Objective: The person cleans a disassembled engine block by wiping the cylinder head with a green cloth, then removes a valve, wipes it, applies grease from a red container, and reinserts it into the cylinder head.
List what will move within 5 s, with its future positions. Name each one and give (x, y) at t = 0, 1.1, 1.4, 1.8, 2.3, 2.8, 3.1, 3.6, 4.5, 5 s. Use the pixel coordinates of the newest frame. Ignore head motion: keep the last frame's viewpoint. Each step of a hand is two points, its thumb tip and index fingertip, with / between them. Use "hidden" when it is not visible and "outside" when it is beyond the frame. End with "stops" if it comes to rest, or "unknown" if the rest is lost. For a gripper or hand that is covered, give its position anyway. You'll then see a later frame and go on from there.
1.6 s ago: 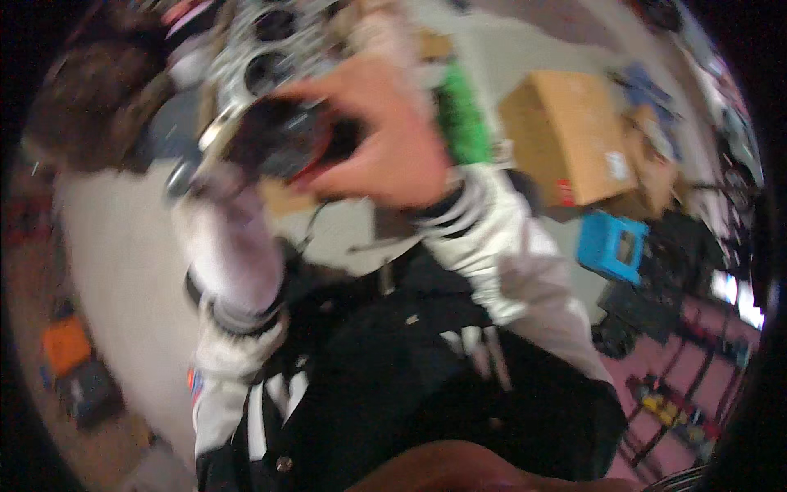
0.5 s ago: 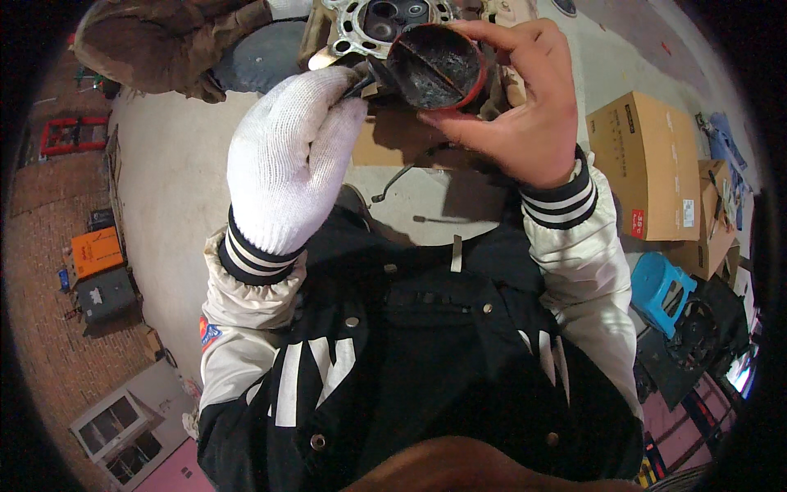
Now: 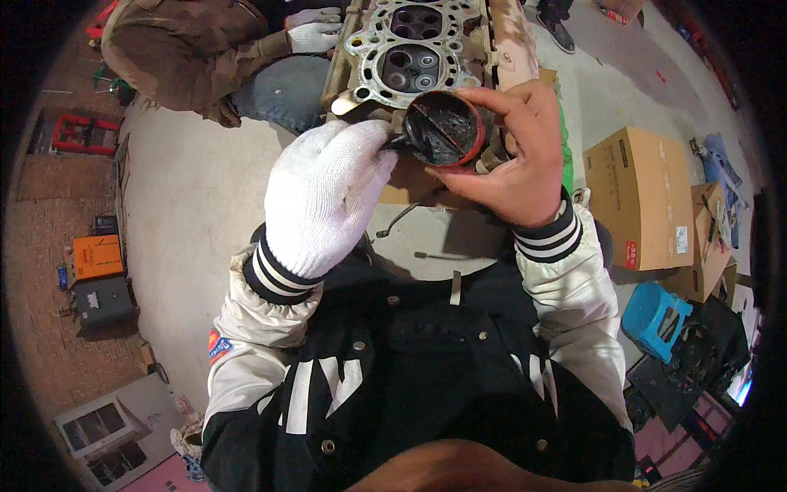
red round grease container: (444, 129) (453, 115) (451, 120) (446, 122) (449, 119) (447, 125) (450, 130) (447, 133) (458, 117) (455, 121)
metal engine valve: (409, 139) (390, 118) (395, 129) (400, 139) (400, 149) (392, 112) (403, 135) (403, 138) (382, 111) (389, 115)
left hand: (380, 157)/(381, 131) (371, 149)/(378, 132) (368, 152)/(372, 130) (361, 148)/(370, 121) (358, 152)/(373, 121) (370, 149)/(371, 130) (379, 158)/(382, 130) (374, 162)/(376, 139) (361, 134)/(387, 142) (374, 152)/(372, 137)
right hand: (448, 158)/(462, 92) (449, 149)/(471, 80) (446, 157)/(481, 81) (447, 161)/(474, 85) (446, 156)/(478, 84) (441, 165)/(475, 91) (444, 165)/(480, 96) (442, 169)/(475, 101) (453, 153)/(481, 92) (442, 164)/(486, 101)

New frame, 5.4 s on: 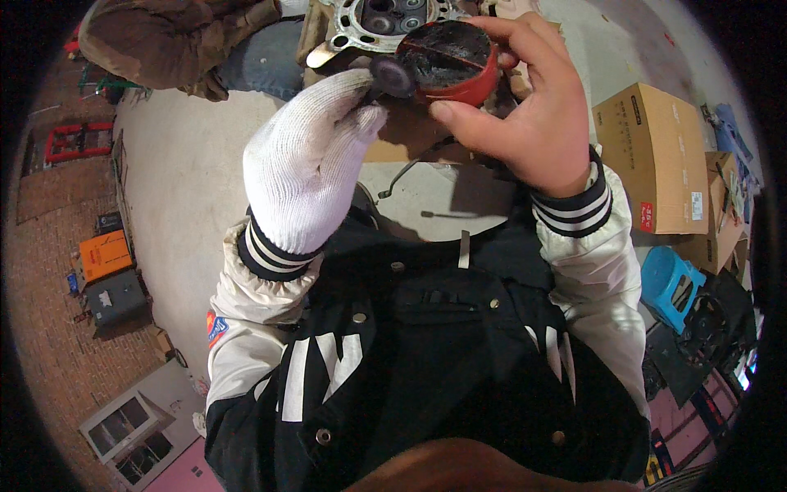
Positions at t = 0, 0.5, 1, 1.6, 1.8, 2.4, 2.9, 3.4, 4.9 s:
red round grease container: (448, 61) (453, 66) (452, 60) (447, 64) (446, 64) (446, 83) (452, 71) (450, 67) (446, 79)
metal engine valve: (391, 76) (372, 72) (344, 45) (384, 70) (387, 74) (388, 95) (373, 56) (356, 42) (402, 91)
left hand: (371, 114)/(365, 83) (351, 102)/(349, 72) (323, 67)/(361, 78) (357, 99)/(365, 82) (354, 107)/(361, 86) (345, 117)/(352, 93) (352, 93)/(357, 83) (343, 78)/(356, 81) (356, 118)/(352, 97)
right hand: (449, 110)/(471, 32) (440, 116)/(477, 38) (452, 106)/(470, 26) (450, 111)/(466, 33) (447, 111)/(466, 32) (447, 127)/(462, 46) (452, 117)/(469, 38) (446, 116)/(466, 36) (452, 123)/(462, 35)

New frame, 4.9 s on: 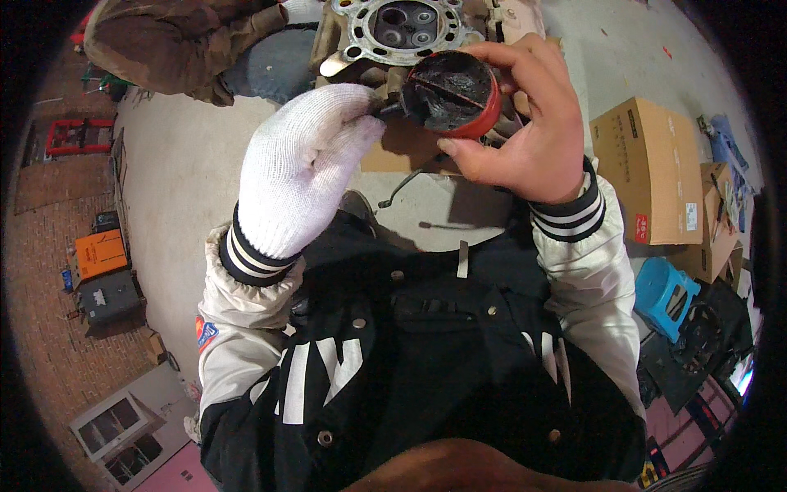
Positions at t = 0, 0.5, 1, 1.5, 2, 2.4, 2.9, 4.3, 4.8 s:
metal engine valve: (411, 105) (360, 60) (366, 64) (405, 99) (334, 64) (361, 67) (348, 67) (418, 122) (340, 85)
left hand: (366, 129)/(363, 108) (339, 93)/(361, 97) (345, 96)/(369, 102) (363, 122)/(366, 99) (311, 96)/(321, 79) (331, 93)/(369, 107) (321, 90)/(363, 115) (380, 144)/(386, 116) (321, 107)/(331, 89)

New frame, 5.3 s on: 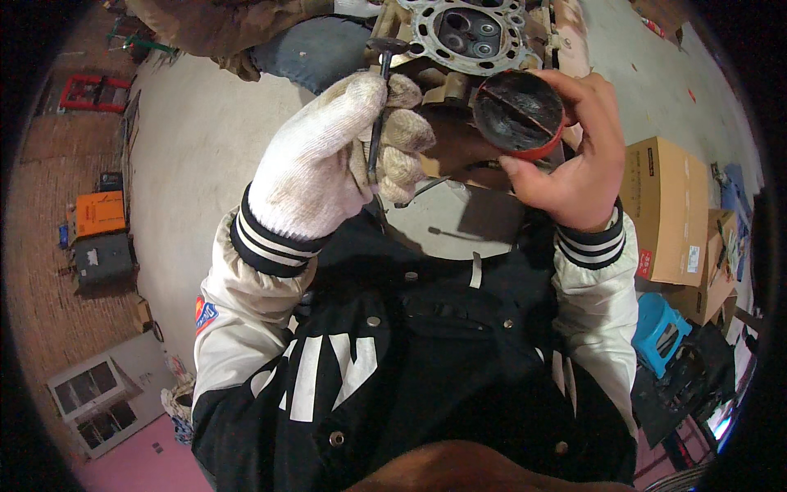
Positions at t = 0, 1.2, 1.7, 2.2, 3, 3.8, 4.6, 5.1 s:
red round grease container: (519, 114) (329, 209) (381, 174) (384, 170) (391, 168) stops
metal engine valve: (387, 49) (219, 171) (230, 205) (219, 231) (265, 143) (255, 74) (385, 22) (394, 80)
left hand: (348, 76)/(406, 87) (222, 183)/(226, 180) (224, 204)/(228, 203) (224, 204)/(228, 209) (258, 150)/(257, 148) (290, 71)/(297, 57) (432, 22)/(433, 6) (447, 48)/(447, 28)
right hand: (511, 151)/(537, 77) (333, 235)/(337, 192) (372, 182)/(392, 166) (378, 181)/(395, 163) (350, 227)/(363, 185) (444, 281)/(449, 283) (485, 272)/(479, 250) (502, 259)/(492, 241)

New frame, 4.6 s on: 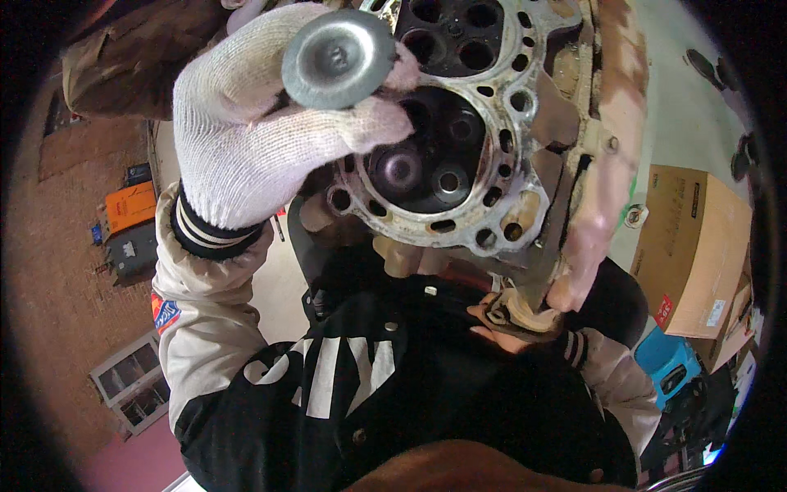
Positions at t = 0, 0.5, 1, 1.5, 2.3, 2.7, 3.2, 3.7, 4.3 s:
metal engine valve: (338, 59) (374, 128) (435, 177) (435, 177) (428, 128) (460, 104) (419, 105) stops
left hand: (349, 135)/(350, 91) (388, 166)/(389, 120) (419, 168)/(421, 125) (417, 172)/(424, 130) (415, 153)/(407, 121) (439, 139)/(431, 100) (293, 144)/(304, 130) (331, 160)/(341, 144) (343, 160)/(348, 149)
right hand: (478, 330)/(477, 305) (495, 323)/(491, 298) (501, 327)/(498, 301) (505, 321)/(503, 295) (496, 310)/(497, 283) (480, 304)/(481, 279) (483, 319)/(476, 304) (485, 364)/(483, 352) (609, 374)/(624, 373)

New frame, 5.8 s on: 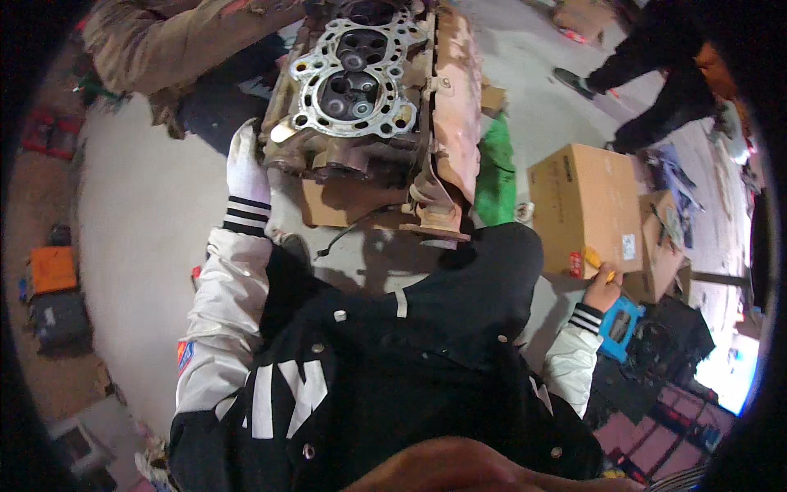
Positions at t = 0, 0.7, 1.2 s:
yellow-handled screwdriver: (603, 267) (492, 21) (462, 31)
left hand: (247, 129)/(256, 118) (290, 100)/(322, 100) (307, 108)/(329, 100)
right hand: (603, 264)/(606, 265) outside (406, 4)/(428, 17)

